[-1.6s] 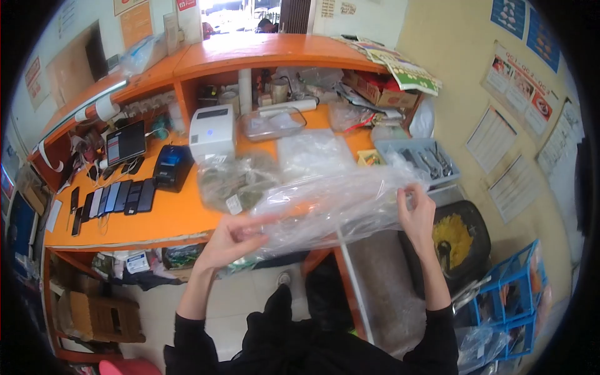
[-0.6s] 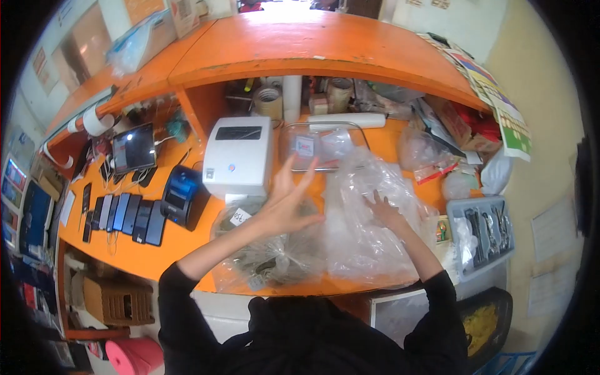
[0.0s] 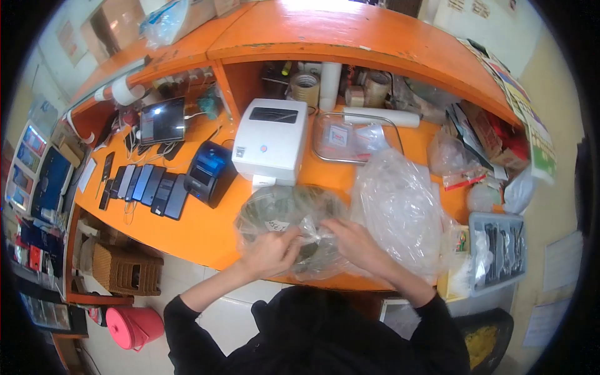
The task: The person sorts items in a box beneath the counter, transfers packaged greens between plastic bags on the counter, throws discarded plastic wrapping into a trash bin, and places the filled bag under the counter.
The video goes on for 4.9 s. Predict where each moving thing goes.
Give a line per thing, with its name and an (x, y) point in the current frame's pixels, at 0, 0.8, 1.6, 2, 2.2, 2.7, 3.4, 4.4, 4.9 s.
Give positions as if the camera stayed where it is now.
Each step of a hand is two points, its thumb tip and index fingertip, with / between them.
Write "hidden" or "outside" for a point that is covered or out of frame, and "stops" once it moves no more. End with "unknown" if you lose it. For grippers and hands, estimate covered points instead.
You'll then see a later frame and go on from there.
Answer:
clear plastic bag with white label: (292, 230) (323, 274) (320, 238) (319, 229) (317, 229) (328, 207) (319, 219) (316, 231) (318, 230)
large bunch of packaged greens: (292, 225) (311, 258) (311, 240) (316, 233) (316, 233) (338, 241) (355, 203) (456, 161) (433, 205)
left hand: (294, 246)/(296, 238) (268, 322)/(268, 317) (314, 270)/(318, 258) (239, 229)/(227, 229) (252, 219)/(240, 221) (330, 215)/(309, 211) (289, 208)/(278, 202) (224, 213)/(236, 212) (241, 197)/(246, 205)
right hand: (335, 239)/(325, 224) (407, 324)/(405, 312) (345, 273)/(342, 263) (410, 271)/(419, 267) (411, 265)/(418, 264) (304, 244)/(295, 217) (365, 211)/(355, 187) (475, 170)/(472, 133) (439, 206)/(431, 180)

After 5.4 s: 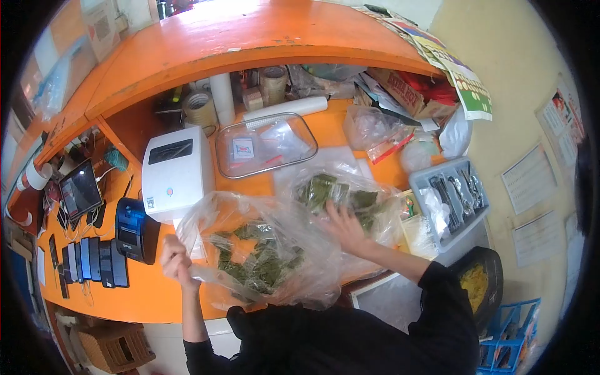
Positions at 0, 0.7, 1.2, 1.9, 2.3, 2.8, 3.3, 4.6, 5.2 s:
large clear plastic bag: (345, 208) (358, 205) (342, 204) (317, 208) stops
clear plastic bag with white label: (258, 253) (265, 252) (265, 252) (265, 252) (254, 247) (248, 252) (240, 251) (264, 253) (258, 261)
large bunch of packaged greens: (339, 199) (353, 198) (325, 202) stops
handful of zip packets of greens: (261, 262) (261, 262) (261, 262) (261, 262) (261, 262) (261, 262) (248, 280) (412, 163) (349, 238)
left hand: (191, 258)/(191, 260) (315, 159)/(313, 160) (290, 171)/(289, 171) (273, 251)/(271, 210) (212, 280)/(214, 271) (220, 262)/(205, 235) (217, 297)/(198, 246) (266, 304)/(274, 290) (225, 277)/(213, 255)
right hand: (332, 225)/(313, 213) (330, 218)/(317, 200) (390, 207)/(398, 204) (338, 227)/(324, 207) (311, 246)/(310, 245) (260, 239)/(245, 235) (253, 293)/(220, 285) (412, 152)/(413, 134) (260, 253)/(253, 248)

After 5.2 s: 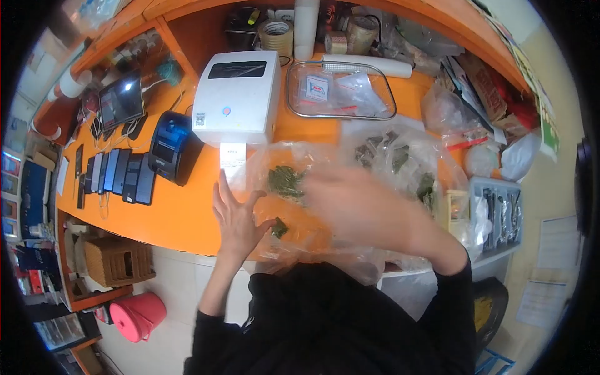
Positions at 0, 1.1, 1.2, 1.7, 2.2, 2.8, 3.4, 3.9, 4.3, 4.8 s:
clear plastic bag with white label: (305, 211) (305, 198) (309, 194) (297, 201) (301, 200) (285, 204) (291, 190) (282, 197) (282, 204) (286, 208)
small packet of greens: (286, 181) (283, 207) (283, 212) (296, 208) (412, 235) hidden hidden hidden hidden hidden
small packet of greens: (330, 210) (330, 210) (330, 210) (330, 210) (330, 210) (315, 197) (276, 200) (267, 210) (276, 221) (417, 216)
left hand: (264, 220)/(260, 192) (256, 212)/(258, 180) (251, 215)/(255, 180) (256, 229)/(251, 179) (257, 227)/(263, 176) (246, 232)/(253, 179) (239, 221)/(239, 167) (241, 221)/(242, 171) (226, 225)/(228, 176) (229, 212)/(237, 166)
right hand: (323, 206)/(316, 198) (268, 238)/(259, 215) (276, 241)/(269, 213) (301, 223)/(296, 194) (423, 224)/(441, 191) (326, 206)/(312, 185) (281, 214)/(277, 192) (269, 221)/(266, 204) (289, 225)/(279, 207) (412, 210)/(431, 190)

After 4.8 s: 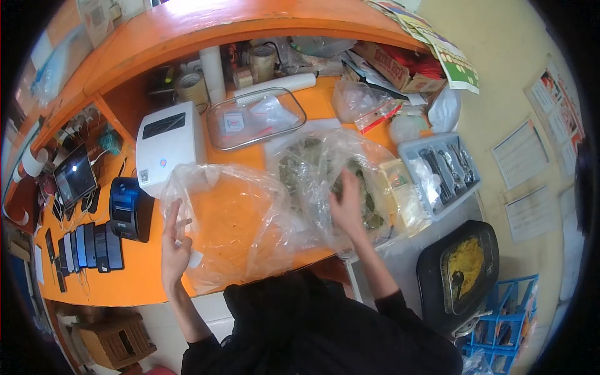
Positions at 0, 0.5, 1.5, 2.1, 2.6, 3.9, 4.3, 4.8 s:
clear plastic bag with white label: (230, 225) (239, 227) outside hidden hidden outside hidden hidden
left hand: (185, 243)/(179, 201) (265, 240)/(251, 214) outside unknown
right hand: (341, 190)/(349, 167) (369, 218)/(377, 202) outside unknown

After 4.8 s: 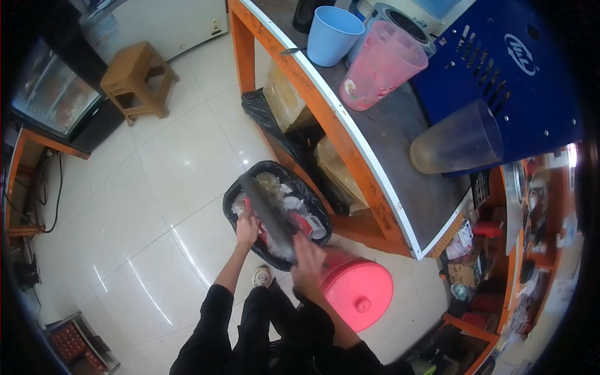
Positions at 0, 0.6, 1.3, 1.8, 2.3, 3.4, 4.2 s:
large clear plastic bag: hidden hidden hidden hidden hidden (525, 342) (534, 331)
gray trash bin lid: (269, 217) (311, 219) (290, 223) (377, 301) hidden hidden hidden
left hand: (253, 215)/(253, 209) (226, 242)/(230, 234) (238, 225)/(242, 222) (394, 347)/(396, 331) (441, 374)/(440, 368) (521, 324)/(527, 316) (548, 308)/(547, 309)
right hand: (301, 264)/(302, 238) (359, 256)/(357, 232) (310, 285)/(301, 273) (383, 366)/(394, 359) outside (511, 347)/(510, 352) unknown

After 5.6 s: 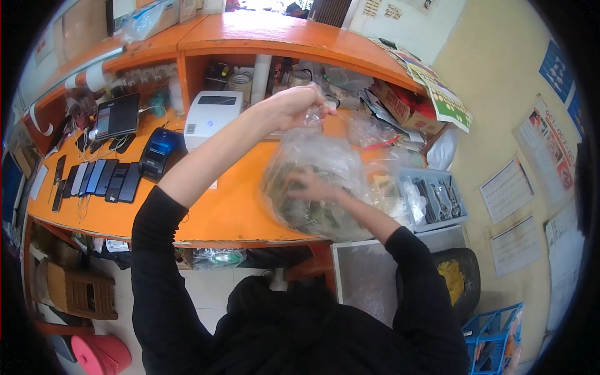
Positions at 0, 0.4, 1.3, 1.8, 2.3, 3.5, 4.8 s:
large clear plastic bag: (314, 178) (321, 183) (336, 199) (326, 215) (258, 318) (275, 263) (286, 250)
large bunch of packaged greens: (307, 199) (313, 200) (324, 203) (321, 222) (253, 318) hidden (283, 259)
left hand: (325, 101)/(325, 95) (313, 137)/(304, 101) (270, 189)/(273, 189) (226, 131)/(237, 126) (146, 243)/(174, 232) (261, 253)/(264, 252) (259, 270)/(249, 264)
right hand: (296, 200)/(289, 182) (361, 206)/(352, 190) (405, 185)/(402, 182) (432, 199)/(425, 200) (358, 301)/(351, 296) (289, 255)/(292, 248) (320, 371)/(320, 369)

